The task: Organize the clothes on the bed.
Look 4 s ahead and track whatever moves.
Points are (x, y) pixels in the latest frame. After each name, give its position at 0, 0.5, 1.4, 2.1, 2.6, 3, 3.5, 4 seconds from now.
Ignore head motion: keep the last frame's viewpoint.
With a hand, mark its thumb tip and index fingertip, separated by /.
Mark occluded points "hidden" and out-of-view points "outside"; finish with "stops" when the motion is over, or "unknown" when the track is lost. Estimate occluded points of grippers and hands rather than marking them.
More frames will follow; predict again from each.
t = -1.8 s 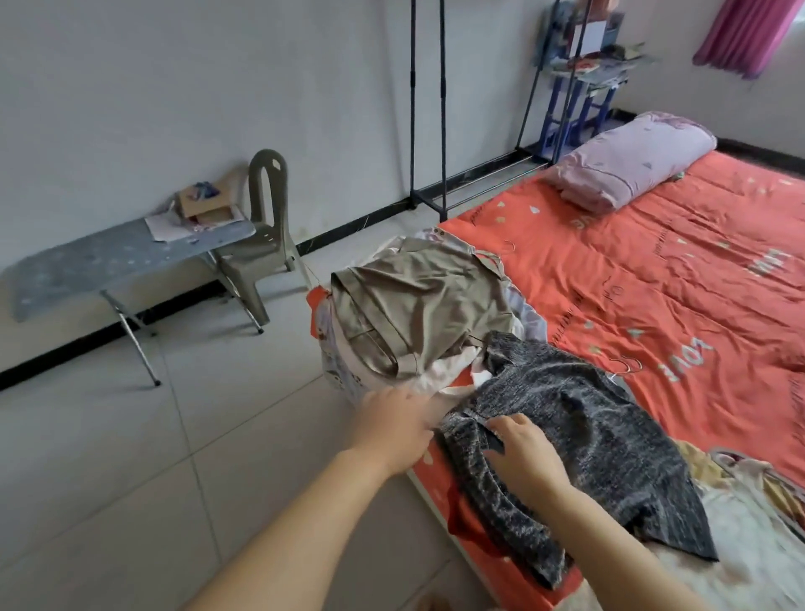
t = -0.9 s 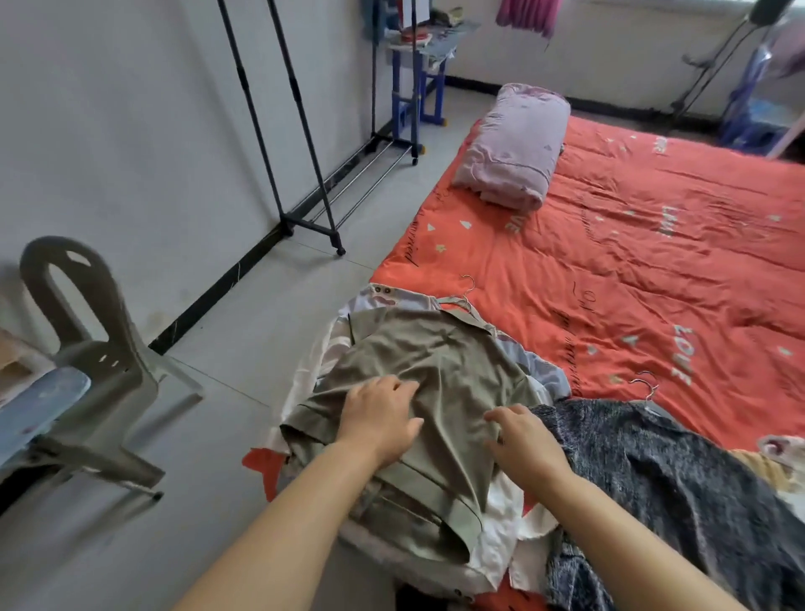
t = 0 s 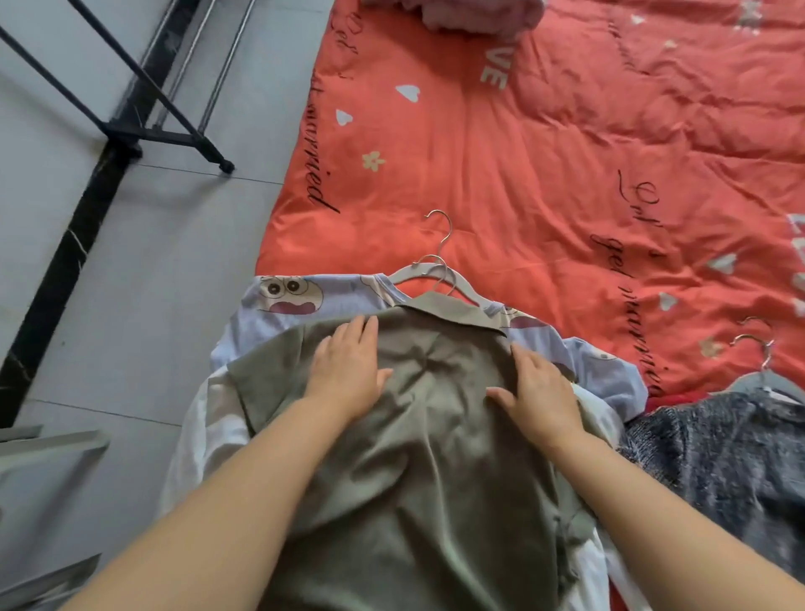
olive green collared shirt on hanger: (421, 466) (427, 456) outside hidden outside outside outside (704, 413)
left hand: (393, 358)/(372, 303) (398, 357)/(388, 302) outside unknown
right hand: (487, 387)/(515, 343) (490, 383)/(506, 345) outside unknown

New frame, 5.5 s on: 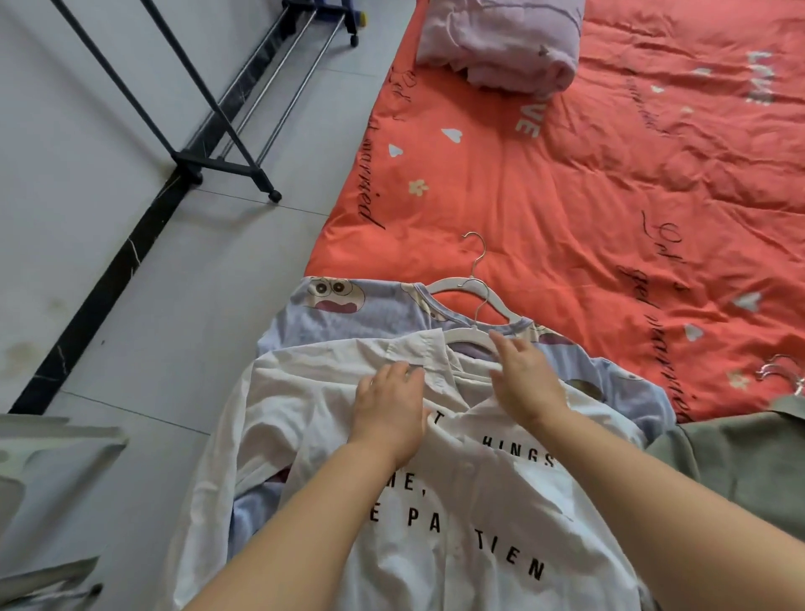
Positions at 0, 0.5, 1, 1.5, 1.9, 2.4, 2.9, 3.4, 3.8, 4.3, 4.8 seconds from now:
white shirt with black lettering on hanger: (453, 498) (453, 481) (466, 592) hidden hidden hidden hidden hidden hidden hidden outside
left hand: (432, 390)/(425, 360) (422, 364)/(426, 330) (450, 409)/(467, 321) unknown
right hand: (495, 364)/(492, 325) (503, 343)/(499, 337) (566, 427)/(560, 429) unknown

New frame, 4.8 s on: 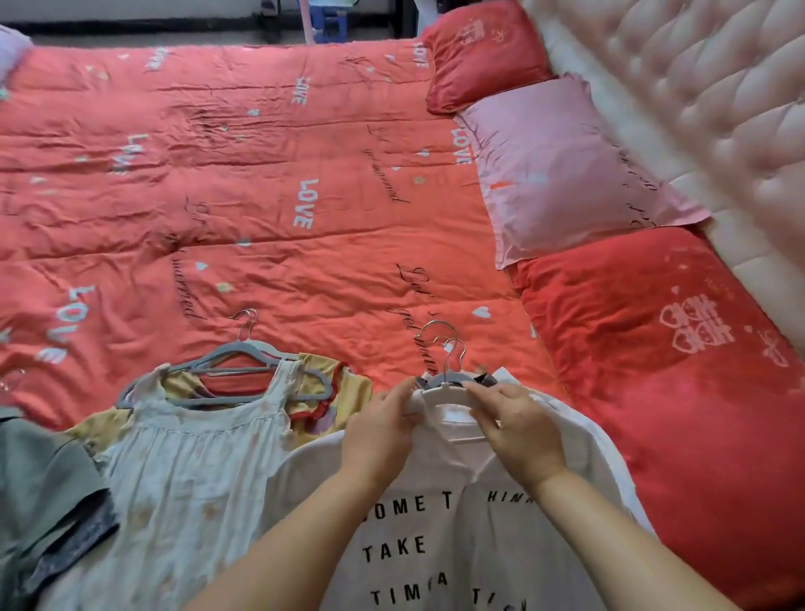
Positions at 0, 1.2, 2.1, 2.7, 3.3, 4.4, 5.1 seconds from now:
white shirt with black lettering on hanger: (459, 529) (364, 477) stops
cream floral sleeveless dress on hanger: (189, 504) (189, 504) (212, 466) outside outside hidden hidden
yellow cartoon top with red trim on hanger: (333, 401) (333, 401) (301, 409) (169, 480) outside hidden hidden
left hand: (410, 409)/(416, 371) (289, 394)/(289, 377) (191, 366)/(166, 324) outside unknown
right hand: (471, 404)/(462, 385) (326, 379)/(321, 366) (246, 374)/(233, 329) (51, 420)/outside unknown

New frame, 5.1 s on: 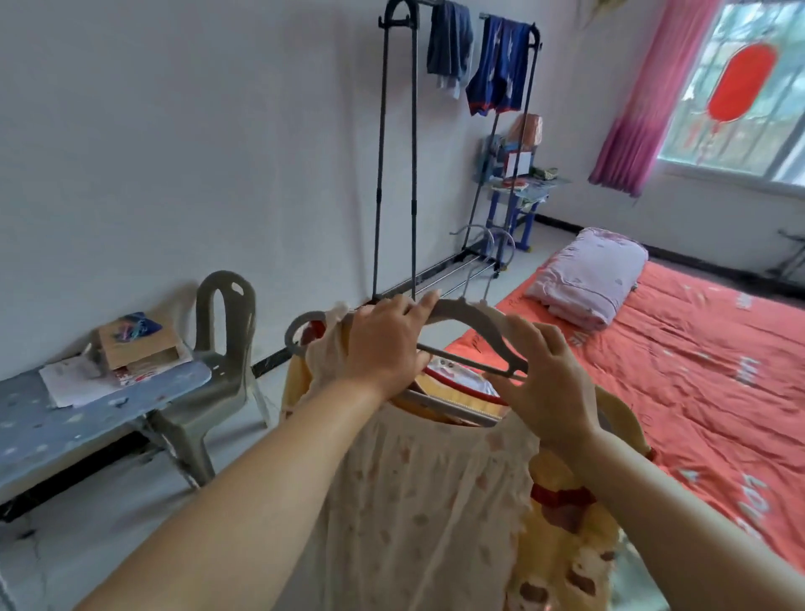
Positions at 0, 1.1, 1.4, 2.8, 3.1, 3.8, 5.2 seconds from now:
cream floral sleeveless dress on hanger: (421, 517) (504, 394) (502, 415) (462, 427) stops
yellow cartoon top with red trim on hanger: (560, 529) (565, 458) (560, 479) (568, 510) stops
left hand: (432, 339)/(433, 273) (515, 350)/(522, 322) (509, 370)/(517, 347) (573, 448)/(588, 442) (684, 551)/(711, 539) unknown
right hand: (486, 384)/(504, 322) (537, 379)/(553, 351) (532, 394)/(546, 372) (615, 494)/(631, 481) outside unknown

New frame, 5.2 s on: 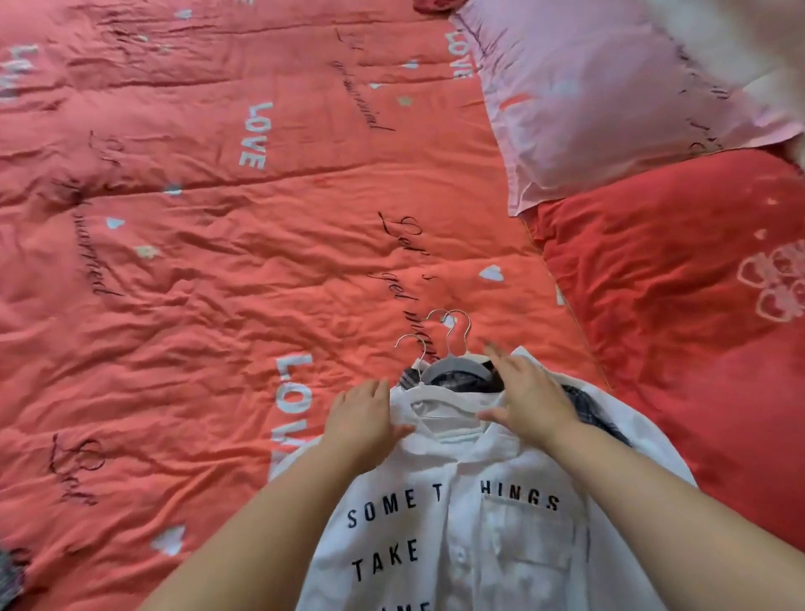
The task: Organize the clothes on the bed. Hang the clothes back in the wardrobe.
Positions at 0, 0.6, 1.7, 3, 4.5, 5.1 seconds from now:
white shirt with black lettering on hanger: (459, 523) (456, 516) outside (76, 525) stops
plaid shirt bunched with a white garment on hangers: (585, 409) (569, 400) outside (207, 420) (207, 420) hidden
left hand: (413, 416)/(389, 375) (412, 400)/(393, 369) outside (59, 488)/(49, 434) unknown
right hand: (470, 409)/(487, 346) (458, 411)/(475, 341) outside (99, 473)/(131, 421) unknown

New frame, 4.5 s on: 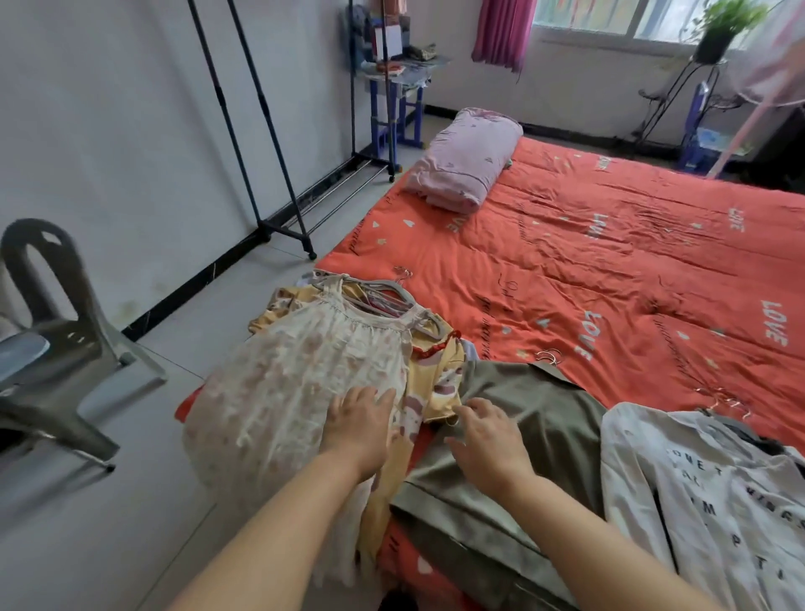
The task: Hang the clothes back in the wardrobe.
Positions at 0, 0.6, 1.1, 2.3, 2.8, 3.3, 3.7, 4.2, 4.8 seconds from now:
cream floral sleeveless dress on hanger: (302, 397) (302, 397) (349, 390) (323, 330) (212, 357) outside hidden hidden hidden
left hand: (400, 419)/(396, 380) (339, 319)/(342, 302) (344, 312)/(347, 297) (293, 228)/(286, 205) (97, 285)/(31, 208) unknown
right hand: (444, 431)/(448, 401) (379, 324)/(387, 310) (389, 300)/(398, 294) (329, 241)/(334, 216) (176, 267)/(145, 206) unknown

